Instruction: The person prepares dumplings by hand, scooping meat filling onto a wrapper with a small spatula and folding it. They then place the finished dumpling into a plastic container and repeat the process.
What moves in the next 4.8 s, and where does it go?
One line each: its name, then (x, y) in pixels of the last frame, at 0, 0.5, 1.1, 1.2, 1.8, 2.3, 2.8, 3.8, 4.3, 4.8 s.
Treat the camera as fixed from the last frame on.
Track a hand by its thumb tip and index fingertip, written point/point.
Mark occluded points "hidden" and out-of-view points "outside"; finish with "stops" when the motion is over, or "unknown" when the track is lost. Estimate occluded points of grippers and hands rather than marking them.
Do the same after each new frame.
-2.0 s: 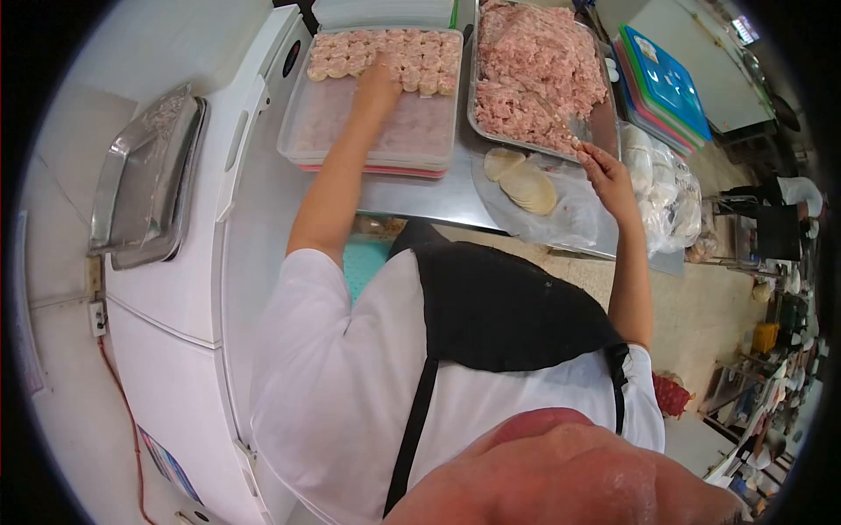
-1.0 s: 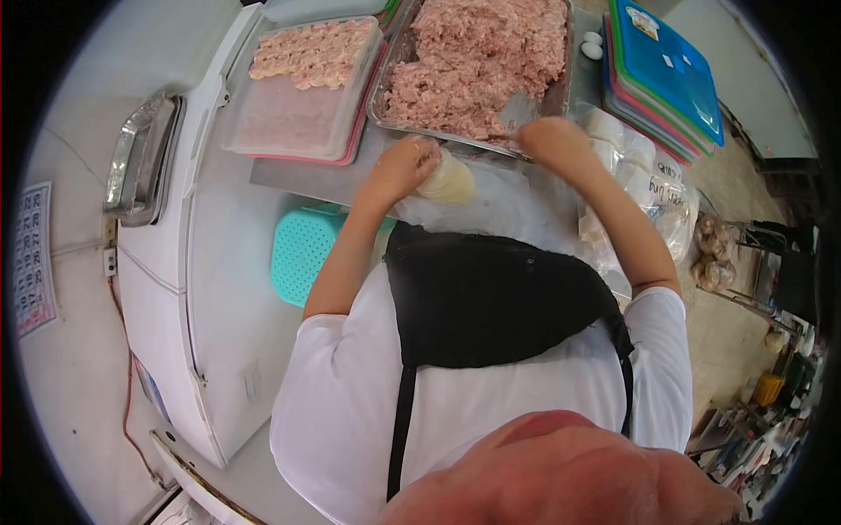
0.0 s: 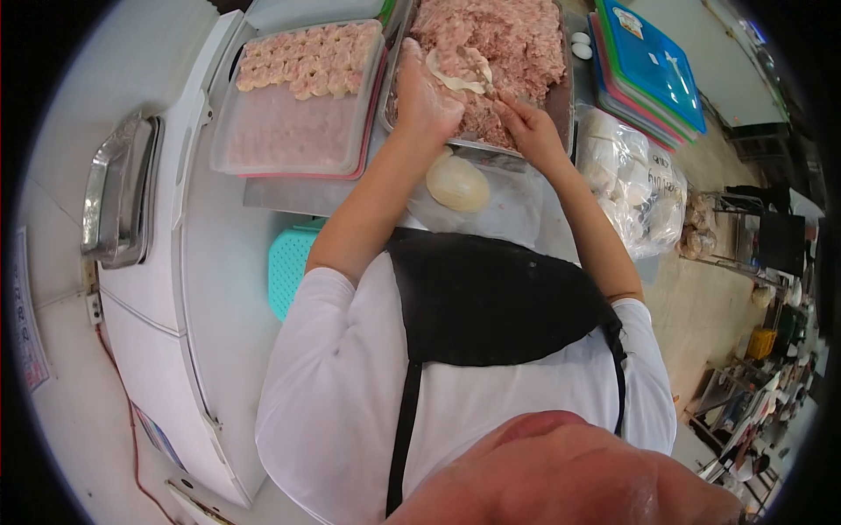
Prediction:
small metal spatula with wooden handle: (485, 83) (473, 82) (519, 107) (499, 99) (542, 104) (505, 106) (516, 117) (438, 110) (466, 120) (504, 138)
meat dumpling in round wrapper: (459, 71) (436, 80) (434, 82) (449, 82) (508, 92) (460, 97) (484, 107) (260, 111) (281, 88) (260, 91)
left hand: (411, 45)/(451, 39) (409, 54)/(435, 49) (395, 52)/(433, 54) (415, 47)/(448, 49) (523, 114)/(520, 69) (483, 115)/(470, 94) (498, 128)/(488, 88) (276, 118)/(261, 92) (298, 87)/(278, 59) (396, 125)/(401, 102)
right hand: (500, 108)/(497, 96) (499, 109)/(503, 98) (548, 125)/(548, 113) (532, 128)/(526, 111) (581, 123)/(569, 113) (534, 124)/(532, 116) (557, 136)/(548, 120) (459, 131)/(461, 113) (486, 146)/(489, 138) (531, 145)/(539, 146)

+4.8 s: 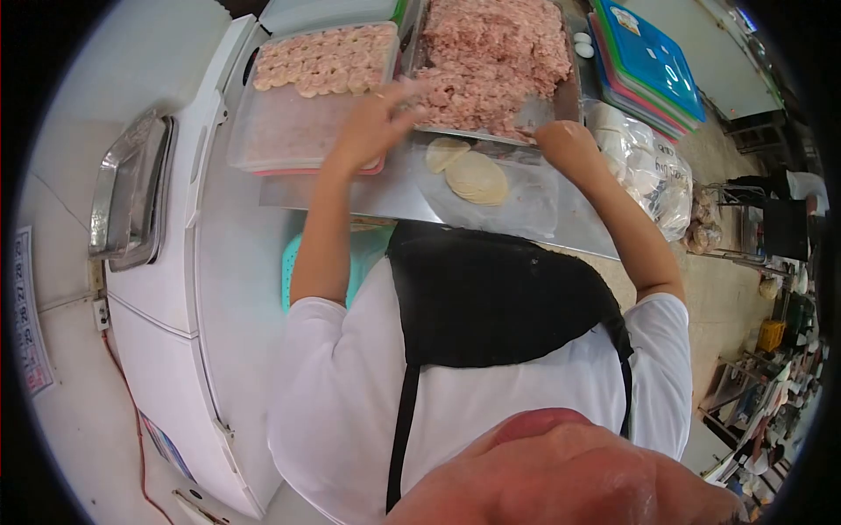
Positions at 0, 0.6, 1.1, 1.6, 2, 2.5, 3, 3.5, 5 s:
small metal spatula with wooden handle: (519, 131) (534, 112) (538, 136) (534, 140) (525, 80) (509, 96) (534, 88) (575, 99) (536, 102)
meat dumpling in round wrapper: (445, 154) (455, 158) (466, 152) (451, 108) (479, 84) (482, 87) (480, 85) (510, 86) (478, 92)
left hand: (423, 113)/(426, 92) (467, 162)/(463, 156) (465, 143)/(468, 138) (417, 107)/(459, 87) (442, 51)/(478, 56) (427, 53)/(474, 51) (446, 55)/(481, 50) (542, 105)/(527, 57) (500, 112)/(493, 81)
right hand: (545, 136)/(553, 137) (553, 119)/(559, 119) (555, 136)/(562, 137) (554, 140)/(562, 145) (542, 96)/(533, 103) (545, 117)/(544, 108) (577, 120)/(572, 107) (606, 116)/(595, 116) (581, 122)/(573, 105)

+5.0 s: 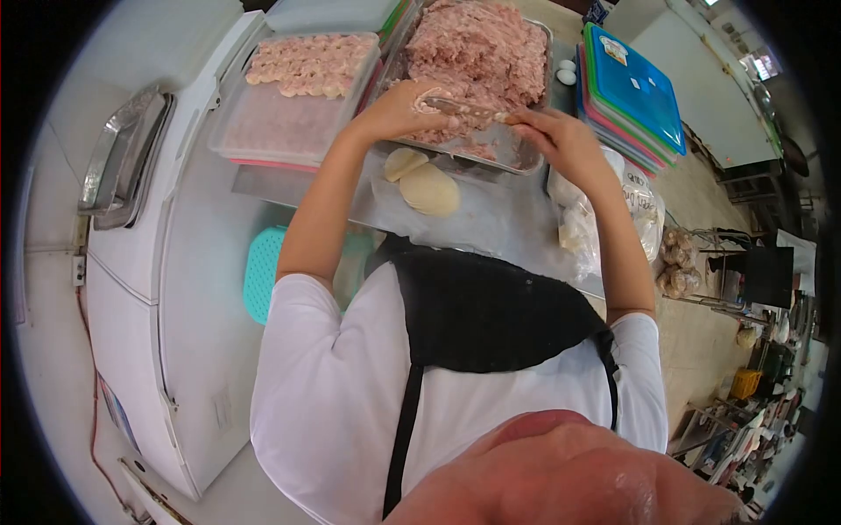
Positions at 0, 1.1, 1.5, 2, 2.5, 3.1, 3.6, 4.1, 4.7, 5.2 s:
small metal spatula with wooden handle: (478, 112) (439, 143) (452, 132) (498, 155) (477, 151) (498, 147) (488, 148) (456, 99) (479, 86) (488, 109)
meat dumpling in round wrapper: (434, 104) (258, 89) (271, 81) (270, 76) hidden hidden hidden hidden hidden hidden
meat dumpling in round wrapper: (403, 163) (403, 163) (403, 163) (403, 163) (418, 170) (447, 170) (393, 106) (428, 83) (423, 70) (449, 91)
left hand: (445, 121)/(444, 92) (267, 96)/(258, 73) (277, 88)/(273, 60) (286, 85)/(287, 59) (415, 164)/(415, 154) (446, 169)/(448, 169) (372, 90)/(385, 83) (381, 58)/(421, 59) (405, 39)/(430, 40) (463, 111)/(464, 76)
right hand: (522, 132)/(518, 117) (453, 173)/(457, 166) (466, 170)/(470, 166) (526, 158)/(537, 162) (491, 155)/(501, 157) (518, 149)/(520, 157) (505, 150)/(509, 157) (482, 117)/(481, 105) (509, 111)/(505, 96) (519, 127)/(510, 116)

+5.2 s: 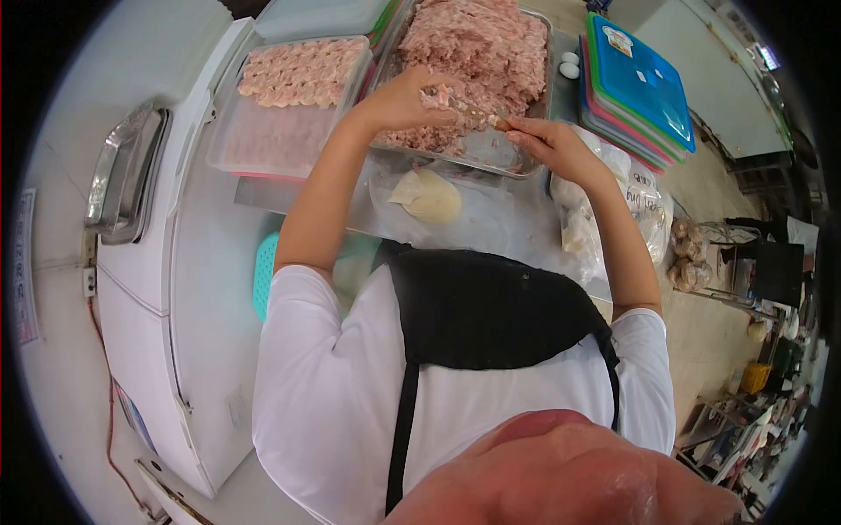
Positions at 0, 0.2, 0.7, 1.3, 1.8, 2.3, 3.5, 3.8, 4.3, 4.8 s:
small metal spatula with wooden handle: (481, 117) (493, 93) (482, 114) (337, 125) (411, 138) (444, 142) (500, 127) (488, 148) (448, 147) (443, 112)
meat dumpling in round wrapper: (439, 98) (421, 91) (409, 99) (287, 116) (237, 114) (258, 95) hidden hidden hidden hidden
meat dumpling in round wrapper: (410, 189) (410, 189) (410, 189) (410, 189) (410, 189) (410, 189) (412, 183) (400, 160) (354, 119) (390, 90)
left hand: (453, 121)/(454, 82) (446, 109)/(431, 89) (436, 123)/(435, 76) (299, 138)/(299, 97) (244, 124)/(237, 106) (267, 102)/(259, 83) (416, 175)/(413, 171) (379, 145)/(393, 142) (335, 110)/(344, 101) (344, 68)/(385, 61)
right hand: (513, 135)/(505, 123) (523, 119)/(517, 101) (514, 137)/(504, 121) (360, 140)/(362, 122) (423, 170)/(433, 158) (455, 164)/(462, 151) (520, 130)/(528, 132) (517, 147)/(525, 149) (467, 146)/(475, 155) (464, 122)/(467, 114)

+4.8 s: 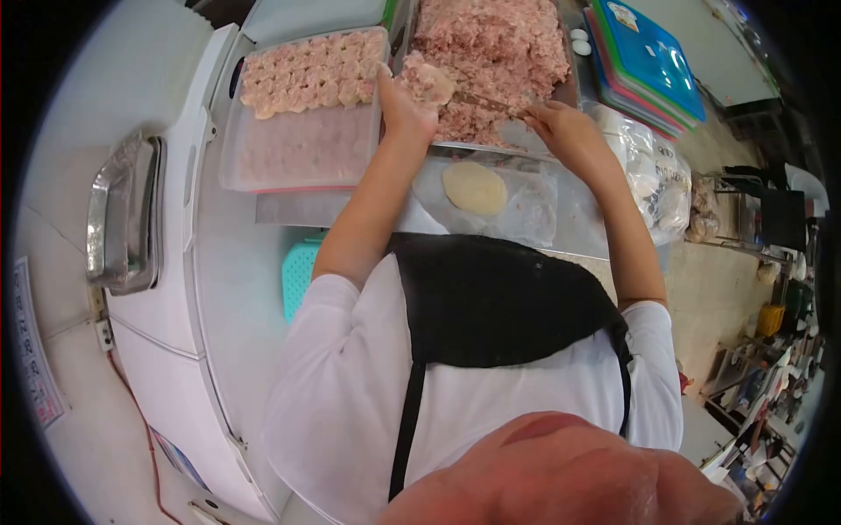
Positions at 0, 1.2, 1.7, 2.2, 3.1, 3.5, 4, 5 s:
small metal spatula with wooden handle: (499, 106) (525, 121) (532, 104) (544, 108) (450, 106) (462, 120) (465, 113) (533, 147)
meat dumpling in round wrapper: (427, 83) (492, 112) (457, 93) (475, 91) (247, 124) (244, 112) (251, 113) hidden
left hand: (379, 63)/(419, 52) (512, 132)/(503, 89) (477, 110)/(460, 77) (494, 113)/(479, 86) (249, 137)/(236, 127) (248, 115)/(240, 101) (249, 119)/(235, 100) (479, 190)/(478, 177)
right hand: (525, 117)/(523, 107) (558, 134)/(545, 121) (557, 115)/(556, 110) (585, 129)/(578, 109) (455, 124)/(450, 114) (464, 137)/(460, 131) (465, 121)/(463, 113) (558, 152)/(562, 151)

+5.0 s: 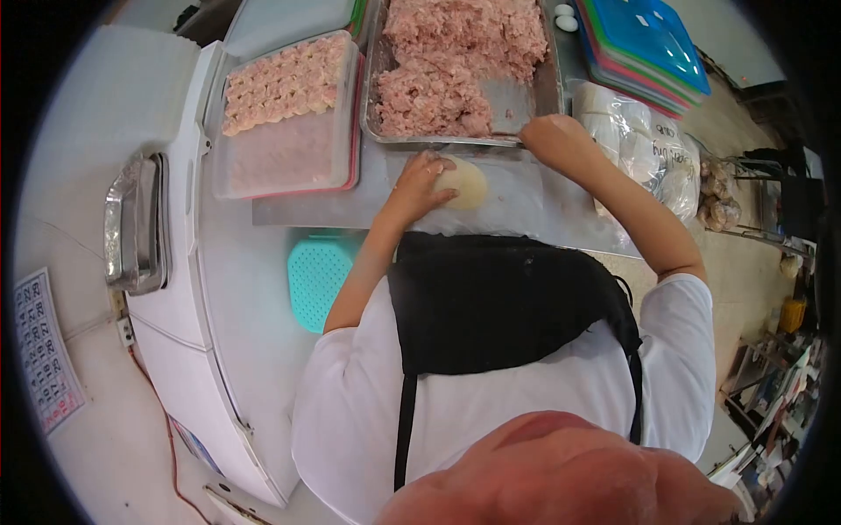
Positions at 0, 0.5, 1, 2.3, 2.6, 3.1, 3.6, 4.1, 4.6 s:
small metal spatula with wooden handle: (507, 134) (504, 109) (537, 123) stops
stack of round dumpling wrappers: (460, 184) (460, 184) (466, 182) (436, 156) (409, 150) (482, 146) (513, 195) (513, 195) (523, 191)
thin stack of round dumpling wrappers: hidden hidden hidden (456, 196) (456, 196) (456, 196) (464, 185) (451, 177) (392, 173)
left hand: (451, 183)/(449, 170) (453, 183)/(445, 162) (468, 193)/(458, 160) (416, 170)/(421, 142) (373, 115)/(436, 101) (421, 119)/(476, 125) (469, 203)/(462, 167) (453, 193)/(450, 172) (371, 159)/(394, 151)
right hand: (533, 137)/(538, 135) (537, 110)/(539, 112) (497, 157)/(497, 150) (447, 165)/(451, 143) (413, 186)/(398, 165) (487, 149)/(490, 123) (518, 195)/(514, 177) (520, 195)/(519, 174) (525, 191)/(526, 172)

